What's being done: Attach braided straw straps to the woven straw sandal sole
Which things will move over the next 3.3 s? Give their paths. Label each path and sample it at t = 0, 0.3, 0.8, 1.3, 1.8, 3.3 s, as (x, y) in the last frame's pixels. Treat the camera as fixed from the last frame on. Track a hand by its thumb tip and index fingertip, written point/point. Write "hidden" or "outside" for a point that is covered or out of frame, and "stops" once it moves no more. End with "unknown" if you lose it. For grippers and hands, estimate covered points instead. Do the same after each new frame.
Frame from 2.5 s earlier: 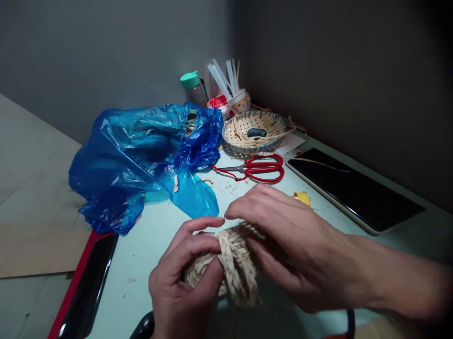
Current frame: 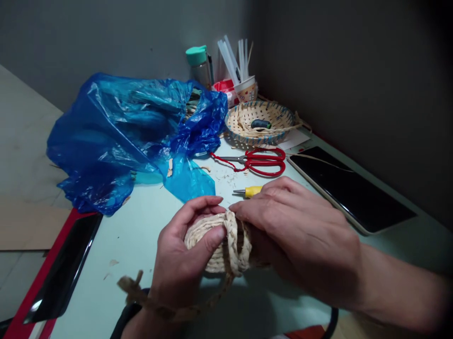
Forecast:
woven straw sandal sole: (222, 244) (226, 246) (225, 242) (220, 248) (223, 247) (227, 221)
braided straw strap: (232, 245) (236, 246) (238, 247) (235, 256) (229, 252) (225, 243)
left hand: (224, 221)/(219, 204) (229, 226)/(232, 211) (231, 229)/(233, 222) (226, 240)/(231, 232) (229, 234)/(223, 222) (216, 225)/(208, 211)
right hand: (249, 222)/(240, 232) (248, 222)/(243, 234) (245, 226)/(245, 240) (249, 233)/(240, 251) (241, 222)/(221, 219) (234, 258)/(250, 268)

